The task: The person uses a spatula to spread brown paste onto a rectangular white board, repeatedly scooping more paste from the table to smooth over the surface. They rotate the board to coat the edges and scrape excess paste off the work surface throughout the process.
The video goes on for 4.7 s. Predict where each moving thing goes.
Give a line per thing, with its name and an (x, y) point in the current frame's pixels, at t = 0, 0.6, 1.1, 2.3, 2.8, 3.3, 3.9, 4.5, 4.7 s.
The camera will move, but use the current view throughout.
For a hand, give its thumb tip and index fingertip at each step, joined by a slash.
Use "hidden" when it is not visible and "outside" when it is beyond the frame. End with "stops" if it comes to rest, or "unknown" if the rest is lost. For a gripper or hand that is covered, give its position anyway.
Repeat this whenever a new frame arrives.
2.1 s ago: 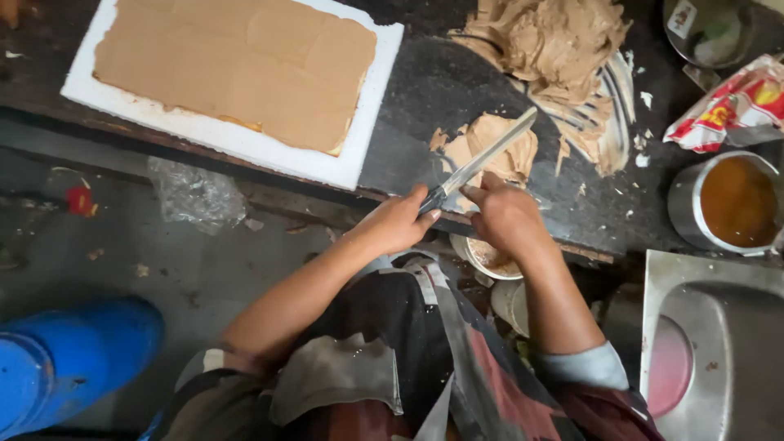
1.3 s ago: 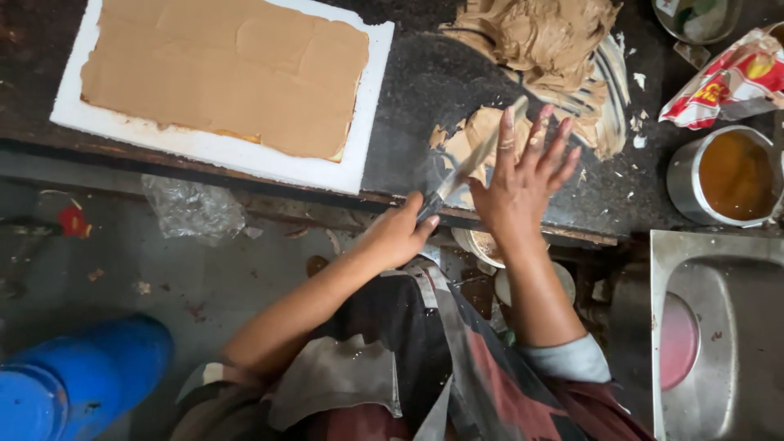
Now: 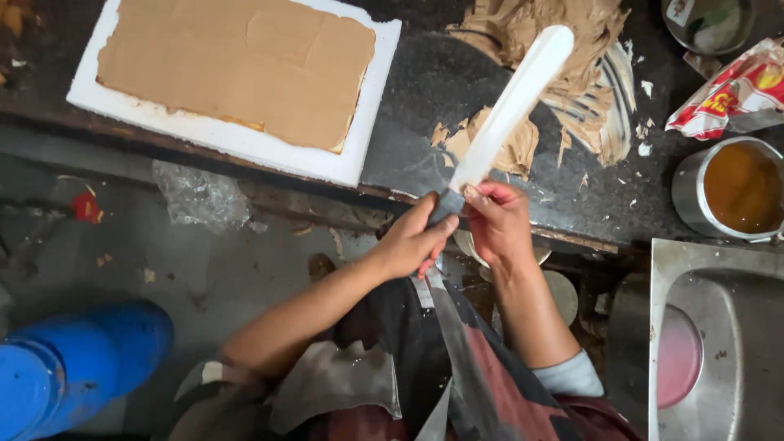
metal spatula with black handle: (496, 126) (456, 155) (487, 189) (194, 111) (72, 45) (74, 52) (120, 37) (491, 166) (513, 165)
white foam board with brown frosted cake: (235, 67) (235, 67) (235, 67) (235, 67) (235, 67) (235, 67) (235, 67) (230, 63) (258, 57)
left hand: (458, 219)/(453, 217) (416, 220)/(414, 228) (400, 226)/(390, 209) (176, 208)/(147, 203) (151, 229)/(138, 226) (152, 244)/(142, 240) (249, 197)/(193, 184) (314, 162)/(244, 143) (308, 167)/(238, 148)
right hand: (471, 196)/(473, 193) (504, 174)/(520, 152) (502, 213)/(498, 199) (191, 125)/(180, 117) (87, 97)/(98, 94) (100, 102)/(99, 99) (147, 42)/(120, 34) (502, 182)/(502, 171) (515, 176)/(515, 171)

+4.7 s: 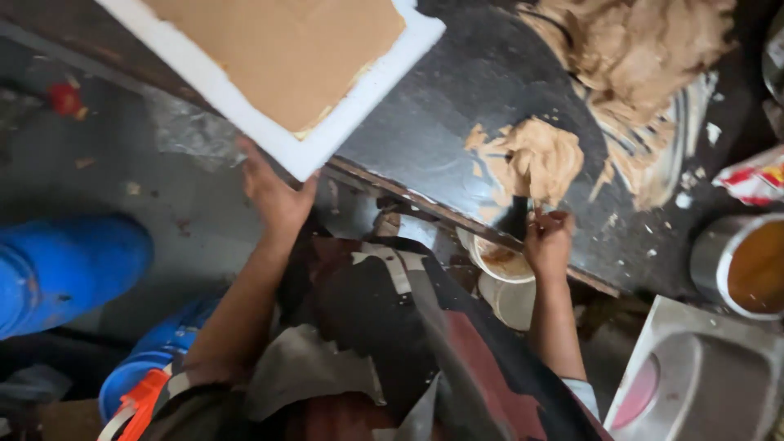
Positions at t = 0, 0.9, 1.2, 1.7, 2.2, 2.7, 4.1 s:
metal spatula with black handle: (533, 208) (216, 62) (96, 9) (112, 9) (109, 14) (104, 4) (364, 194)
white foam board with brown frosted cake: (282, 37) (149, 36) stops
left hand: (319, 175)/(244, 143) (168, 237)/(103, 224) (140, 226)/(85, 217) (137, 225)/(85, 216) (129, 227)/(81, 220) (151, 230)/(107, 214) (255, 205)/(258, 206)
right hand: (533, 220)/(533, 215) (220, 87)/(204, 65) (100, 74)/(116, 71) (110, 73)/(121, 71) (108, 86)/(127, 82) (110, 71)/(113, 64) (370, 203)/(364, 198)

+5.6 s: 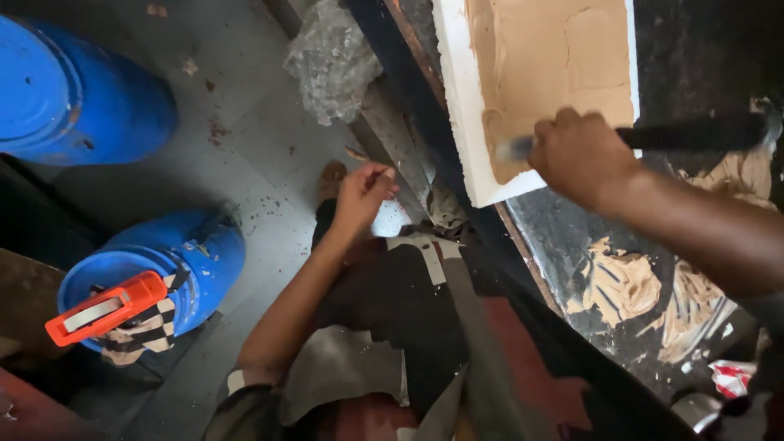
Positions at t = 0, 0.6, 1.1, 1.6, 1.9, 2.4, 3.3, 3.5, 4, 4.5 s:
metal spatula with black handle: (619, 138) outside outside outside (660, 50) (614, 53) (678, 286) (662, 364) (635, 334) (571, 258)
white foam board with brown frosted cake: (545, 61) (545, 61) (545, 61) (545, 61) (545, 61) (540, 38) (541, 70) (552, 69) outside (529, 52)
left hand: (390, 175)/(393, 174) (379, 171)/(384, 169) (377, 162)/(381, 162) (376, 158)/(380, 156) (379, 154)/(382, 153) (474, 188)/(448, 144) (387, 90)/(390, 47) (381, 132)/(387, 104) (420, 134)/(412, 118) (439, 170)/(423, 148)
right hand: (562, 163)/(561, 157) outside outside outside (574, 76)/(575, 77) (542, 106)/(549, 99) (666, 304)/(680, 299) (645, 376)/(657, 376) (629, 341)/(638, 337) (575, 272)/(570, 261)

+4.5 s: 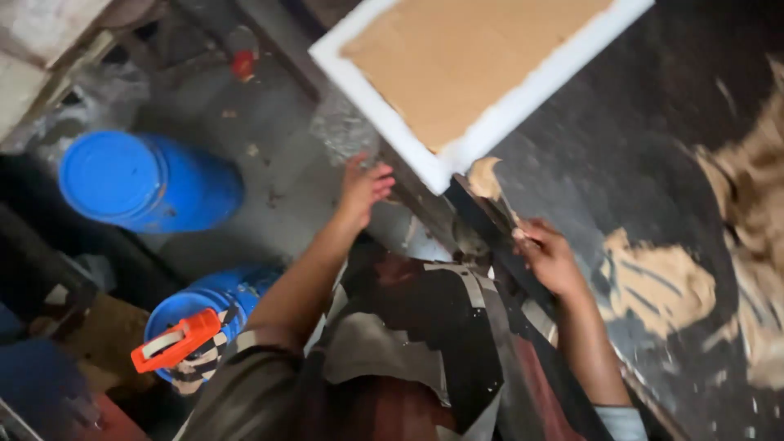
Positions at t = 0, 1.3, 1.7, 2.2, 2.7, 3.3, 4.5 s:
metal spatula with black handle: (514, 223) (295, 14) (319, 33) outside (331, 47) (345, 48) (581, 289)
white foam board with brown frosted cake: (472, 43) (472, 43) (472, 43) (472, 43) (472, 43) (433, 70) (403, 67)
left hand: (378, 168)/(367, 154) (226, 222)/(232, 218) (220, 220)/(227, 216) (222, 225)/(231, 220) (224, 214)/(235, 210) (352, 191)/(346, 169) (355, 220)/(357, 211)
right hand: (521, 236)/(515, 227) (293, 75)/(297, 78) (302, 85)/(308, 80) (285, 35)/(295, 31) (317, 100)/(321, 96) (310, 64)/(297, 46) (583, 288)/(576, 291)

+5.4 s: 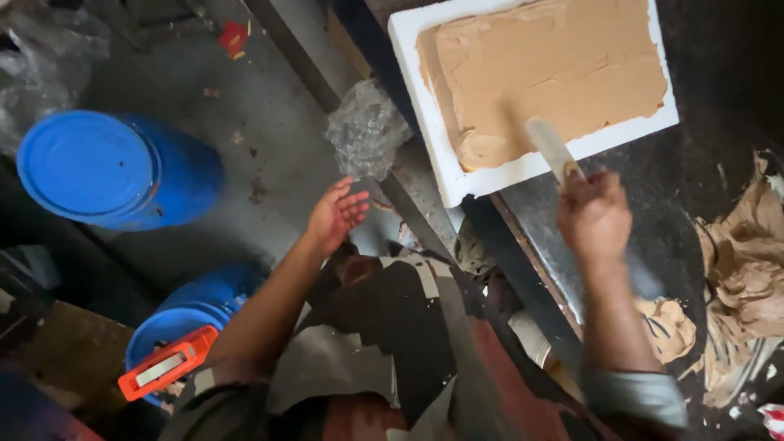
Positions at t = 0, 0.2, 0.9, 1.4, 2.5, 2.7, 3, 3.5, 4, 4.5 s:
metal spatula with black handle: (570, 174) (520, 162) (526, 120) outside (536, 117) (539, 39) (581, 55) (686, 230) (687, 370) (677, 404)
white foam board with brown frosted cake: (539, 83) (539, 83) (539, 83) (539, 83) (539, 83) (526, 84) (501, 80) (524, 126) (560, 75) (553, 73)
left hand: (345, 188)/(352, 178) (331, 180)/(339, 171) (302, 182)/(315, 176) (293, 186)/(306, 179) (334, 169)/(343, 165) (422, 190)/(403, 155) (433, 185)/(398, 136) (380, 142)/(391, 90) (467, 185)/(472, 180) (515, 177)/(509, 172)
right hand: (558, 190)/(561, 169) (529, 177)/(519, 159) (477, 142)/(481, 140) (468, 35)/(468, 30) (488, 149)/(490, 147) (488, 68)/(486, 58) (575, 75)/(572, 50) (671, 232)/(691, 220) (675, 371)/(691, 371) (677, 409)/(681, 409)

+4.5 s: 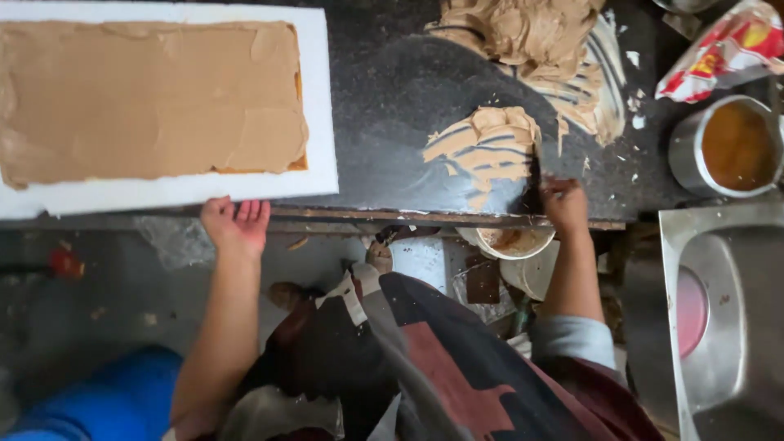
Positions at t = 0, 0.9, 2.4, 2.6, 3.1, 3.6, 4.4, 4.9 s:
metal spatula with black handle: (541, 181) (511, 220) (5, 111) outside outside outside (450, 119) (483, 157)
white foam board with brown frosted cake: (153, 104) (138, 118) (184, 135) (183, 134) (179, 136) (177, 140) (117, 152) (171, 154)
left hand: (225, 196)/(236, 188) (333, 183)/(331, 153) (167, 193)/(164, 205) (159, 194)/(159, 206) (148, 188)/(154, 192) (171, 209)/(173, 211) (238, 218)/(235, 205) (242, 225)/(235, 218)
right hand: (544, 185)/(549, 181) (511, 207)/(500, 208) (32, 120)/(8, 112) outside outside (29, 195)/(34, 188) (455, 132)/(462, 126) (486, 164)/(483, 151)

